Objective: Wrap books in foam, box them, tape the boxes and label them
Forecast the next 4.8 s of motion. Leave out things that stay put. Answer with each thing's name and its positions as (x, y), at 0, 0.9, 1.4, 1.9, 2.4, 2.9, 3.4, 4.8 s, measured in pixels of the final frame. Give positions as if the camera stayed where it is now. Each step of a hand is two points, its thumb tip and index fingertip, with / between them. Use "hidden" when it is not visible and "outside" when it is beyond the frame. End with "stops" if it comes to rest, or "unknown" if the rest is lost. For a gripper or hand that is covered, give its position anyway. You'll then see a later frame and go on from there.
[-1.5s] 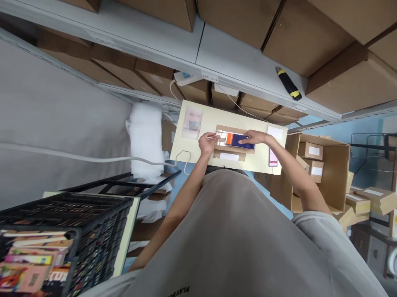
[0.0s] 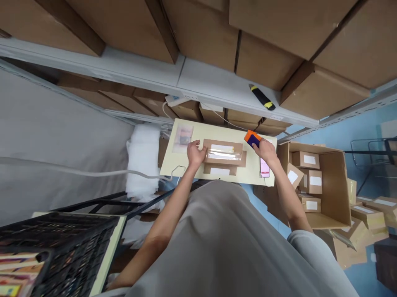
orange and blue tape dispenser: (254, 139) (216, 79) stops
left hand: (207, 145)/(204, 142) (202, 118)/(210, 115) (217, 151)/(206, 147) (212, 150)/(209, 150) (206, 150)/(204, 145) (199, 161)/(203, 158) (200, 145)/(204, 139) (205, 148)/(209, 146)
right hand: (253, 144)/(258, 143) (226, 90)/(227, 77) (231, 151)/(245, 149) (241, 152)/(243, 148) (241, 152)/(242, 151) (237, 165)/(237, 163) (241, 149)/(240, 148) (243, 149)/(240, 147)

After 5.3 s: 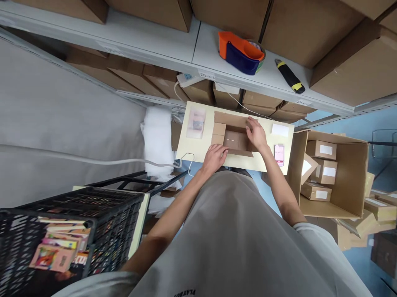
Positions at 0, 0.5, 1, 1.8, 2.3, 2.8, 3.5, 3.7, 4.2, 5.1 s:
foam-wrapped book: (196, 123) (196, 123) (196, 123) (196, 123) (194, 122) (196, 123) (225, 132) (232, 134) (232, 142) (231, 137)
left hand: (227, 150)/(230, 150) (226, 157)/(228, 146) (219, 154)/(206, 134) (220, 154)/(214, 132) (189, 126)/(188, 123) (194, 129)/(190, 124) (218, 137)/(227, 133) (224, 138)/(231, 135) (226, 143)/(229, 139) (225, 149)/(220, 135)
right hand: (248, 127)/(245, 119) (245, 131)/(243, 125) (249, 139)/(247, 129) (252, 149)/(252, 140) (247, 148)/(248, 143) (244, 159)/(245, 154) (237, 135)/(233, 123) (239, 138)/(236, 134) (238, 142)/(234, 140) (240, 150)/(244, 144)

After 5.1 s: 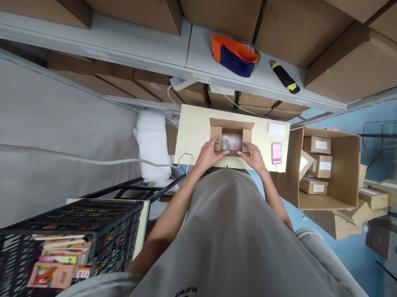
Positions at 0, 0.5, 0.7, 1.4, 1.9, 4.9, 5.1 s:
orange and blue tape dispenser: (236, 56) (236, 56) (236, 56) (236, 56) (236, 56) (224, 89) (234, 126)
left hand: (224, 151)/(219, 137) (221, 143)/(210, 121) (220, 140)/(210, 118) (214, 138)/(215, 136) (214, 137)/(215, 136) unknown
right hand: (239, 151)/(242, 145) (249, 145)/(257, 132) (248, 143)/(257, 127) (250, 140)/(248, 137) (249, 139)/(248, 137) (229, 102)/(227, 94) (232, 137)/(233, 132)

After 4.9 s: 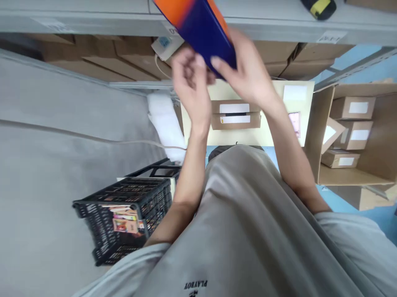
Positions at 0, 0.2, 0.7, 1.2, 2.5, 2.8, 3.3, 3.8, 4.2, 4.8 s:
orange and blue tape dispenser: (198, 29) (231, 95) (235, 114) (240, 123) (238, 134) (236, 133) (243, 129) (236, 114) stops
right hand: (214, 54)/(210, 41) (227, 110)/(231, 104) (227, 125)/(229, 116) (239, 138)/(236, 123) (233, 149)/(232, 138) (228, 149)/(233, 139) (230, 140)/(247, 137) (222, 120)/(241, 118) (218, 118)/(237, 116) (223, 122)/(238, 119)

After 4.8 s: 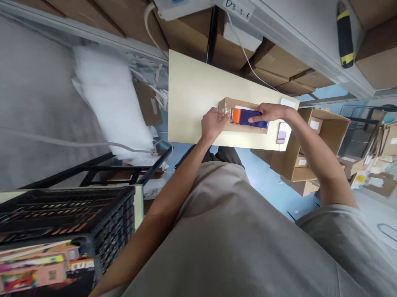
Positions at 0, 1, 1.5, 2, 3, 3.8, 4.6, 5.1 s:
orange and blue tape dispenser: (248, 117) (302, 128) (284, 125) (271, 125) outside outside stops
left hand: (228, 113)/(222, 115) (226, 115)/(223, 115) (226, 114)/(222, 115) (226, 112)/(221, 108) (291, 33)/outside (241, 117)/(223, 107) (233, 113)/(213, 100) (221, 102)/(221, 91)
right hand: (245, 126)/(257, 125) (299, 133)/(305, 134) (280, 129)/(284, 131) (265, 133)/(265, 132) (294, 9)/outside (252, 121)/(263, 119) (263, 118)/(268, 114) (267, 115)/(267, 114)

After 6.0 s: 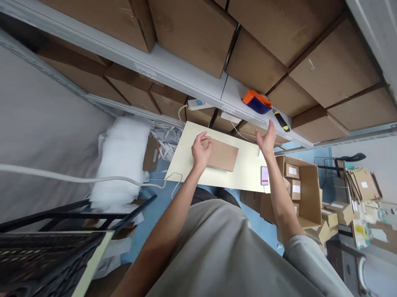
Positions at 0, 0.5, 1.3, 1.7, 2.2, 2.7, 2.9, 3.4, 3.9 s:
orange and blue tape dispenser: (257, 102) (252, 104) (256, 178) (256, 181) (267, 185) (265, 188) (264, 189) (253, 184) (246, 171)
left hand: (208, 143)/(207, 133) (234, 153)/(234, 145) (252, 188)/(249, 186) (260, 188)/(253, 180) (263, 195)/(265, 191) (258, 196)/(263, 190) (262, 196)/(262, 189) (246, 185)/(243, 186) (221, 173)/(220, 176)
right hand: (256, 128)/(268, 120) (253, 109)/(256, 103) (254, 187)/(245, 183) (256, 189)/(250, 182) (259, 190)/(257, 185) (257, 194)/(256, 187) (257, 193)/(255, 187) (251, 189)/(251, 185) (246, 175)/(248, 174)

